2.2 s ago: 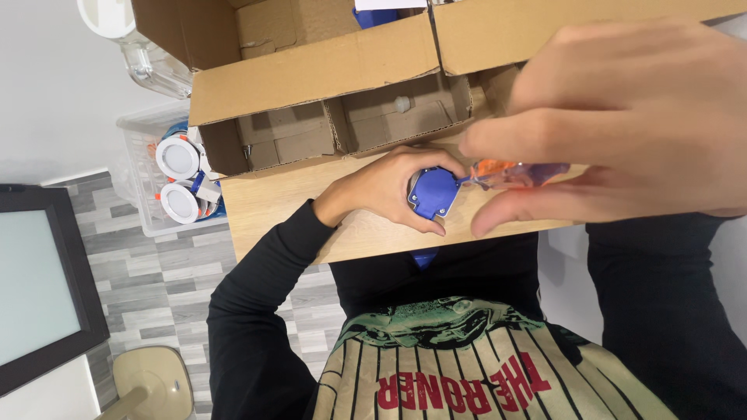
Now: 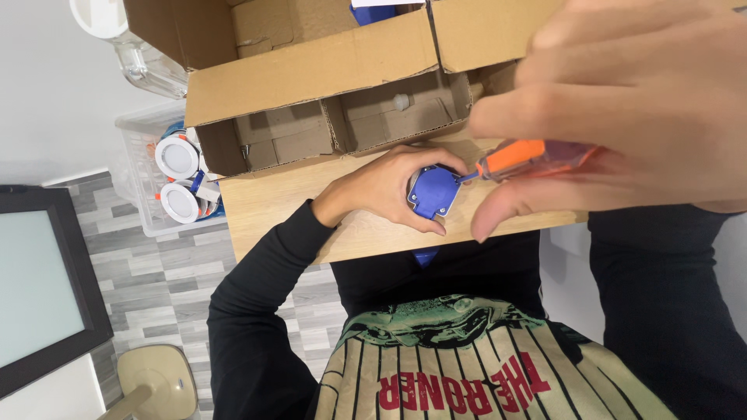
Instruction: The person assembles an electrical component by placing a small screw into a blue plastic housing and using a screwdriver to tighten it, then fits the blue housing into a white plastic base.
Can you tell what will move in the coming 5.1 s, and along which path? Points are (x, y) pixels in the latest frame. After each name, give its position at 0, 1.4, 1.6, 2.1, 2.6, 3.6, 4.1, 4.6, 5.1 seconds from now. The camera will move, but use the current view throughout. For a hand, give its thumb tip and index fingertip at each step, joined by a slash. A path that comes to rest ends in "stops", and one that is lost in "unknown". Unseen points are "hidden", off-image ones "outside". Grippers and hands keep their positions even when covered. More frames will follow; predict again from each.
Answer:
blue and white socket housing: (433, 191) (432, 191) (433, 191) (431, 195) (433, 199) (389, 107) (410, 89) (422, 137) (409, 132)
orange-handled screwdriver: (528, 160) (543, 144) (595, 138) (635, 126) (653, 107) outside (587, 94) (610, 184) (627, 158)
left hand: (443, 238)/(465, 175) (443, 239)/(463, 176) (445, 239)/(461, 181) (445, 236)/(458, 184) (450, 235)/(458, 180) (454, 199)/(307, 24) (418, 172)/(371, 131) (435, 255)/outside (418, 172)/(408, 129)
right hand: (481, 243)/(472, 142) (503, 190)/(509, 135) (531, 193)/(522, 116) (555, 185)/(563, 82) (578, 174)/(609, 60) outside (461, 174)/outside (498, 207)/(517, 68) (514, 245)/outside

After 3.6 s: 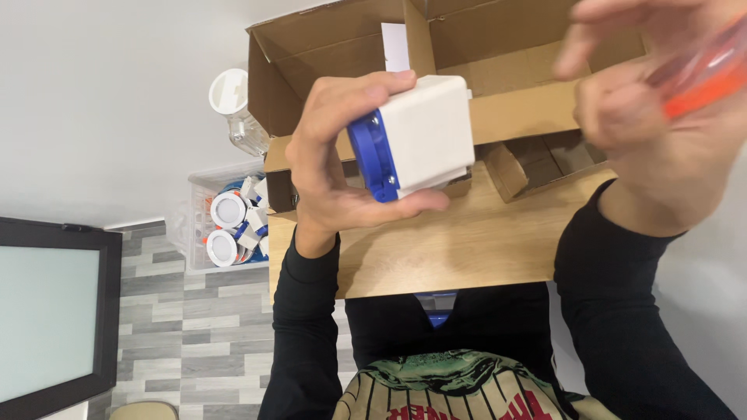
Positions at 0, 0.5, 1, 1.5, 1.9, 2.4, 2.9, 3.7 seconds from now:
blue and white socket housing: (414, 138) (426, 133) (431, 155) (424, 152) (448, 152) (429, 144) (438, 154) (421, 156)
orange-handled screwdriver: (700, 77) (525, 141) (533, 181) (543, 169) (542, 182) (539, 190) (531, 173) (530, 197)
left hand: (451, 200)/(382, 96) (429, 178)/(405, 144) (438, 232)/(404, 87) (429, 180)/(423, 140) (465, 229)/(414, 116) (437, 202)/(410, 98) (430, 195)/(419, 124) (445, 213)/(411, 115)
right hand: (598, 86)/(607, 15) (458, 192)/(449, 72) (476, 199)/(477, 120) (488, 228)/(475, 72) (460, 195)/(483, 110) (469, 227)/(489, 120) (459, 206)/(473, 86) (469, 239)/(477, 104)

